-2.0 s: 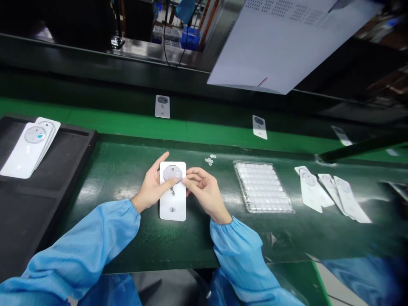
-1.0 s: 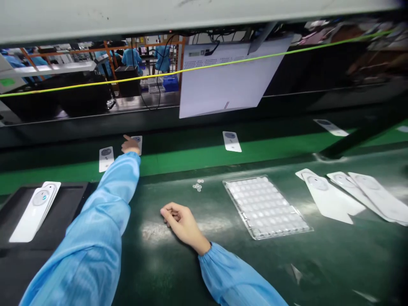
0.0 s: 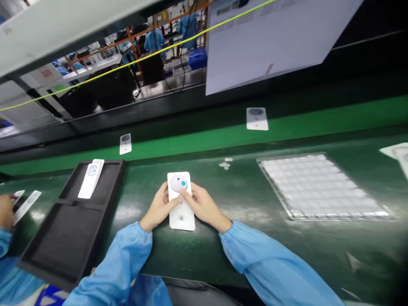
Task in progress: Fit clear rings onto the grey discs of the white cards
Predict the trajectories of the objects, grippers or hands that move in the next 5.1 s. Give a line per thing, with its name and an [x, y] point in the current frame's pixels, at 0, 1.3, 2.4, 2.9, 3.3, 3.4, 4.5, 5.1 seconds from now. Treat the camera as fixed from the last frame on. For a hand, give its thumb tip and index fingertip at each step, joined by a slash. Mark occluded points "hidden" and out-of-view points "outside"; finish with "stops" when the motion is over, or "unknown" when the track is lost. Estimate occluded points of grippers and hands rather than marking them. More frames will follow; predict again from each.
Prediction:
white card with grey disc: [181, 201] [169, 210] [175, 211] [175, 210] [179, 208] [179, 209] [173, 207] [179, 216]
left hand: [182, 199]/[179, 186] [178, 196]/[178, 192] [175, 192]/[181, 193] [173, 189]/[179, 191] [175, 188]/[179, 191] [176, 188]/[179, 192] [172, 188]/[167, 177] [194, 211]/[195, 202]
right hand: [176, 193]/[173, 192] [184, 196]/[178, 193] [186, 195]/[182, 194] [223, 198]/[223, 201] unknown

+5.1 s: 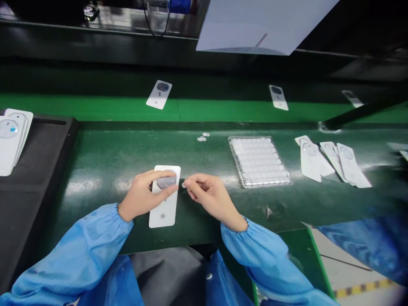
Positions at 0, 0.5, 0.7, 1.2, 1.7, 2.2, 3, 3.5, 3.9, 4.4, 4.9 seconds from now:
white card with grey disc: [164, 196] [161, 196] [162, 197] [159, 196] [159, 196] [157, 195] [160, 192] [164, 189] [156, 191] [130, 84] [141, 86]
white card with grey disc: [159, 94] [159, 94] [159, 94] [159, 94] [159, 94] [159, 94] [159, 94] [159, 94] [159, 94] [159, 94] [157, 139]
small clear ring: [184, 184] [176, 183] [175, 183] [174, 183] [171, 180] [169, 179] [170, 177] [169, 174] hidden hidden hidden
left hand: [175, 186]/[175, 176] [176, 187]/[176, 182] [176, 188]/[177, 179] [173, 186]/[175, 185] [175, 190]/[168, 162] [174, 188]/[153, 149] [163, 179]/[150, 149] [168, 175]/[159, 154] [166, 173]/[159, 158] [116, 63]/[120, 76] unknown
right hand: [184, 179]/[186, 190] [178, 183]/[174, 188] [175, 184]/[175, 190] [172, 183]/[173, 189] [172, 181]/[173, 187] [169, 180]/[171, 186] [169, 180]/[174, 188] [168, 174]/[170, 179] [167, 176]/[166, 182] [136, 98]/[142, 118] [159, 141]/[150, 145]

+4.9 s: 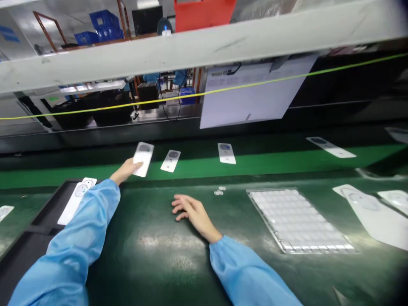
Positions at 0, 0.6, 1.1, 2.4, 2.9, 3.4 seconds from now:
white card with grey disc: [165, 198] [180, 224] [181, 227] [185, 229] [183, 232] [183, 233]
right hand: [180, 196]/[174, 199] [183, 225]/[181, 229] [193, 213]/[188, 209] unknown

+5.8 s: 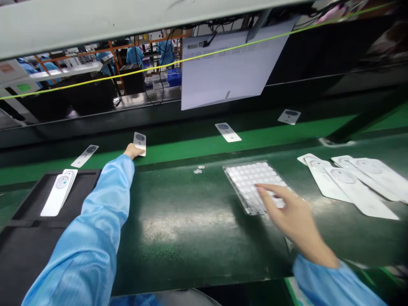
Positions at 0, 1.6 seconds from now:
white card with grey disc: [140, 144] [155, 210]
left hand: [154, 143]/[152, 141] [168, 204]/[164, 187]
right hand: [257, 191]/[254, 189] [171, 199]/[167, 202]

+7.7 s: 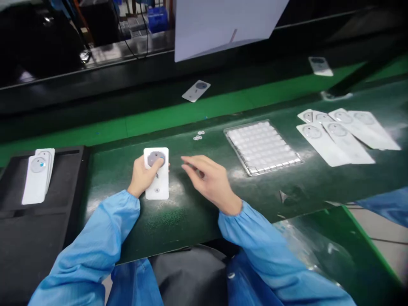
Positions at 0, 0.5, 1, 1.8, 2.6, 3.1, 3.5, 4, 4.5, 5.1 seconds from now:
small clear ring: hidden hidden hidden hidden [191, 140] [163, 162] [166, 165] [162, 161] [162, 160] hidden
left hand: [165, 159]/[162, 158] [154, 158]/[159, 166] [154, 159]/[160, 166] [154, 155]/[163, 159] [151, 158]/[146, 142] [165, 165]/[165, 159] [168, 167]/[170, 161] [168, 167]/[139, 140] [169, 169]/[139, 142] [160, 159]/[151, 144]
right hand: [188, 169]/[182, 163] [163, 161]/[158, 160] [163, 161]/[160, 163] [329, 242]/[333, 243] [187, 139]/[190, 146] [161, 163]/[162, 166] [164, 165]/[167, 168] [162, 161]/[164, 165] stops

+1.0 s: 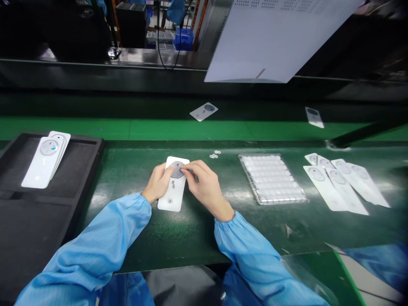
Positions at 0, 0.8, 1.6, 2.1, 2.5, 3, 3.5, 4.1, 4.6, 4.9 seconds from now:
white card with grey disc: [173, 184] [175, 181] [172, 181] [173, 182] [175, 186] [175, 183] [177, 183] [178, 182] [191, 122] [190, 108]
white card with grey disc: [203, 111] [203, 111] [203, 111] [203, 111] [203, 111] [203, 111] [203, 111] [203, 111] [203, 111] [189, 132]
small clear ring: hidden hidden [213, 156] [184, 172] [187, 175] [183, 170] [184, 169] hidden hidden hidden
left hand: [175, 166]/[177, 175] [175, 163]/[180, 168] [172, 164]/[168, 147] [185, 175]/[186, 169] [187, 178]/[190, 172] [189, 178]/[163, 144] [190, 180]/[161, 146] [184, 168]/[171, 151] [151, 132]/[147, 121] unknown
right hand: [185, 171]/[180, 172] [329, 284]/[331, 286] [211, 154]/[208, 161] [185, 173]/[183, 175] [187, 175]/[187, 178] [185, 171]/[183, 175] [184, 169]/[183, 174] [188, 169]/[183, 172] [192, 125]/[191, 127] [187, 147]/[189, 149]

